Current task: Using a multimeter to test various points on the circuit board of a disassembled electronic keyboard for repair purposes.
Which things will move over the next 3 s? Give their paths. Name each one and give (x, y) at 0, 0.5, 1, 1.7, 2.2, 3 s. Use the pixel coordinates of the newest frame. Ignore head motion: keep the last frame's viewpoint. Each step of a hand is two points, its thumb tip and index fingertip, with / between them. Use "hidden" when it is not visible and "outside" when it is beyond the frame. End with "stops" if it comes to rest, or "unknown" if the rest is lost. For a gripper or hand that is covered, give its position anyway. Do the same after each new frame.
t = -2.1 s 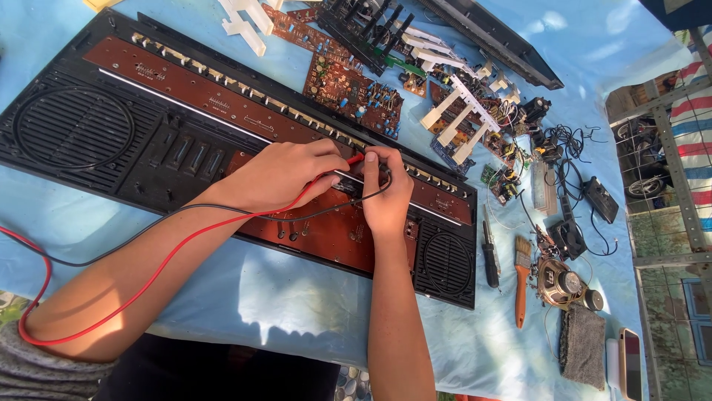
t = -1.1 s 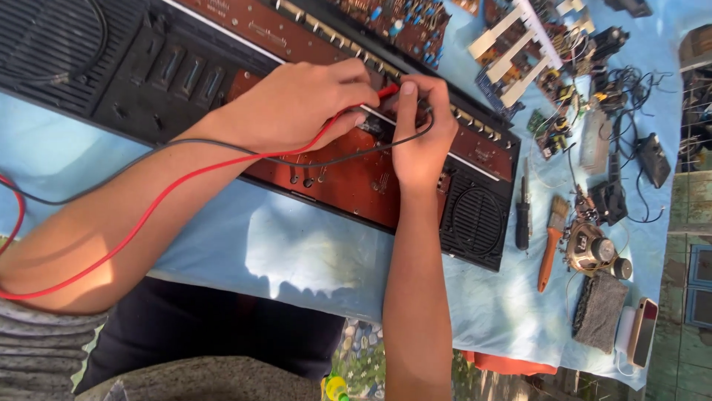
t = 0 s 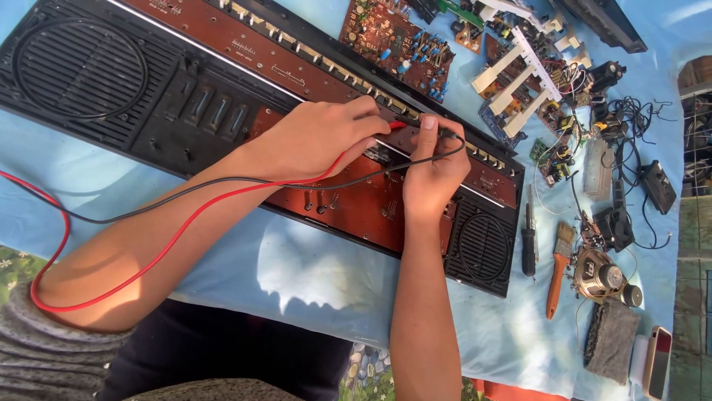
right hand: (436, 120)/(423, 119) (445, 123)/(426, 127) (456, 124)/(435, 131) (461, 130)/(437, 136) stops

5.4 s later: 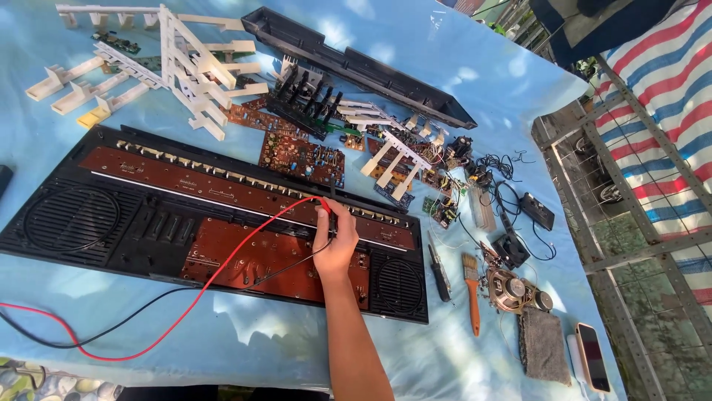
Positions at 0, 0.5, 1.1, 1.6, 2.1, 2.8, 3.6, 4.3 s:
red multimeter probe: (326, 207) (318, 208) (323, 208) (306, 215) (300, 215) (298, 216) (301, 218) (274, 205)
black multimeter probe: (333, 222) (326, 223) (330, 224) (317, 228) (314, 234) (310, 239) (313, 241) (343, 221)
right hand: (325, 210)/(323, 202) (317, 211)/(317, 201) (323, 212)/(321, 202) (307, 219)/(305, 209) (306, 220)/(300, 225) (304, 221)/(296, 213) (306, 224)/(300, 212) (336, 212)/(340, 194)

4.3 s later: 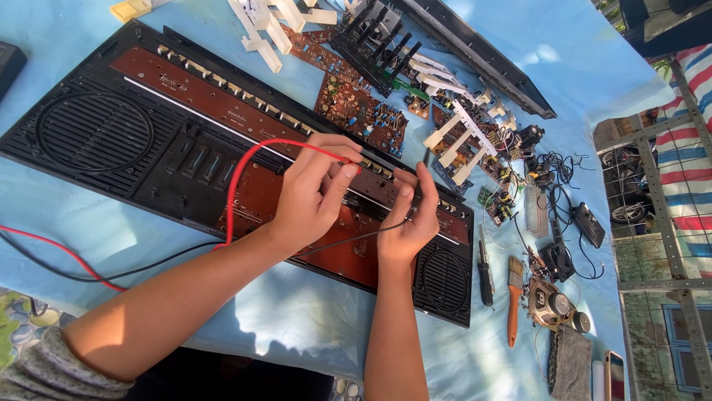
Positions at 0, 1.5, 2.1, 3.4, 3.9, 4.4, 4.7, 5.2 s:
red multimeter probe: (348, 163) (365, 182) (365, 185) (367, 187) (366, 187) (367, 187) stops
black multimeter probe: (416, 198) (400, 185) stops
left hand: (348, 160)/(360, 159) (366, 184)/(375, 186) (367, 187)/(376, 189) (370, 188)/(378, 190) (371, 191)/(380, 189) stops
right hand: (410, 186)/(419, 164) (400, 180)/(380, 184) stops

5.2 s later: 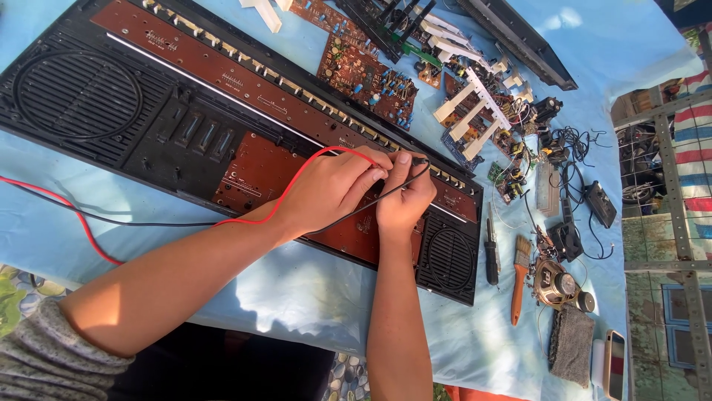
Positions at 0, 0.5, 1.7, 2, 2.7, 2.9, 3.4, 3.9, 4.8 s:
left hand: (379, 167)/(392, 165) (380, 170)/(391, 167) (380, 169)/(388, 171) (381, 171)/(388, 173) (381, 170)/(387, 171) (381, 170)/(390, 171) (382, 169)/(388, 171) (382, 166)/(384, 172) (382, 169)/(371, 178)

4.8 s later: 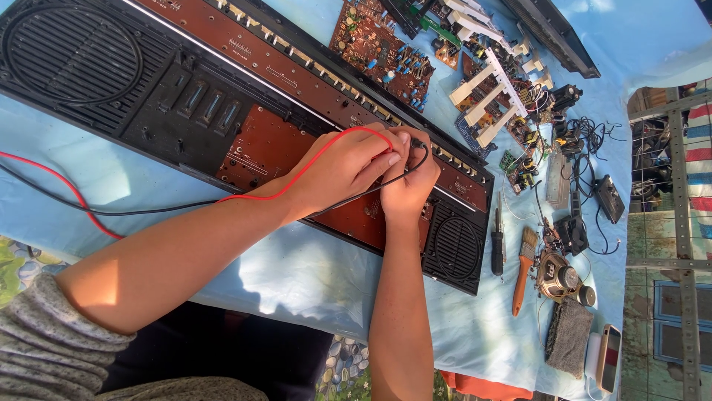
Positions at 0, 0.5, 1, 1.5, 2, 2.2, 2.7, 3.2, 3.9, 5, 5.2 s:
left hand: (397, 150)/(384, 159) (394, 152)/(398, 153) (395, 154)/(407, 142) (394, 154)/(406, 142) (393, 154)/(405, 143) (394, 155)/(405, 143) (386, 160)/(402, 146) (388, 160)/(399, 149) (384, 157)/(394, 145) (384, 160)/(400, 134) (383, 160)/(398, 136)
right hand: (412, 133)/(391, 131) (411, 134)/(393, 129) (411, 137)/(393, 132) (411, 137)/(392, 132) (411, 137)/(393, 132) (411, 137)/(393, 132) (401, 143)/(388, 128) stops

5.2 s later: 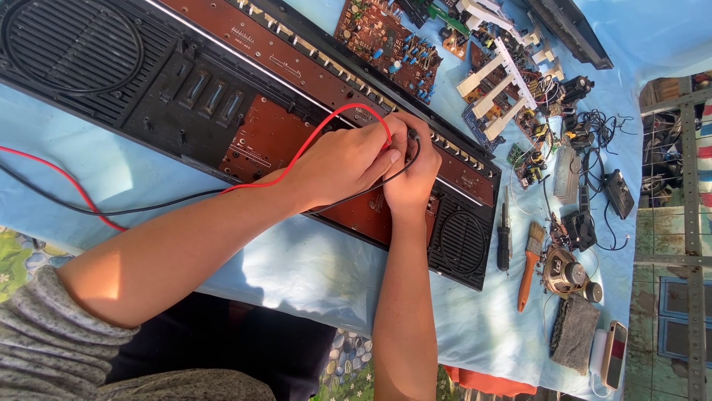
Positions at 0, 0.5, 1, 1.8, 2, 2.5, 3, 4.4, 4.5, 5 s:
left hand: (389, 153)/(404, 128) (387, 150)/(405, 127) (382, 151)/(400, 120) (387, 147)/(376, 154) (388, 147)/(377, 155) (387, 147)/(378, 154) (388, 148)/(381, 154) (390, 152)/(393, 145) (391, 152)/(391, 146) (392, 149)/(391, 152)

